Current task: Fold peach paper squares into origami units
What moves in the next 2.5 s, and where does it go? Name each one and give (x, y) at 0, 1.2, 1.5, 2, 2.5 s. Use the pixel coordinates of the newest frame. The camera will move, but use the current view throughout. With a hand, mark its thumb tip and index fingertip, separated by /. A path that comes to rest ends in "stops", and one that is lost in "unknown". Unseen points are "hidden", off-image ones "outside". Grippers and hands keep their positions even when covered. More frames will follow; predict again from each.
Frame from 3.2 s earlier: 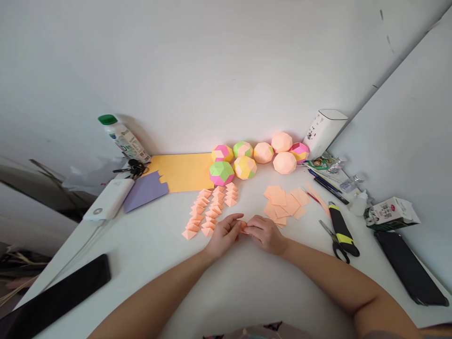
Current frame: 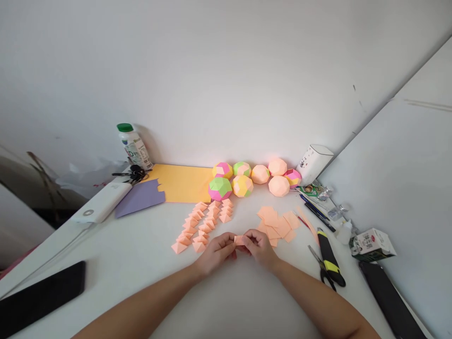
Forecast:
left hand: (237, 243)/(240, 245) (239, 243)/(230, 251) (240, 240)/(230, 250) (238, 236)/(233, 247) (235, 235)/(237, 243)
right hand: (242, 237)/(245, 245) (245, 247)/(249, 248) (245, 246)/(249, 246) (242, 239)/(245, 240) (241, 243)/(242, 247)

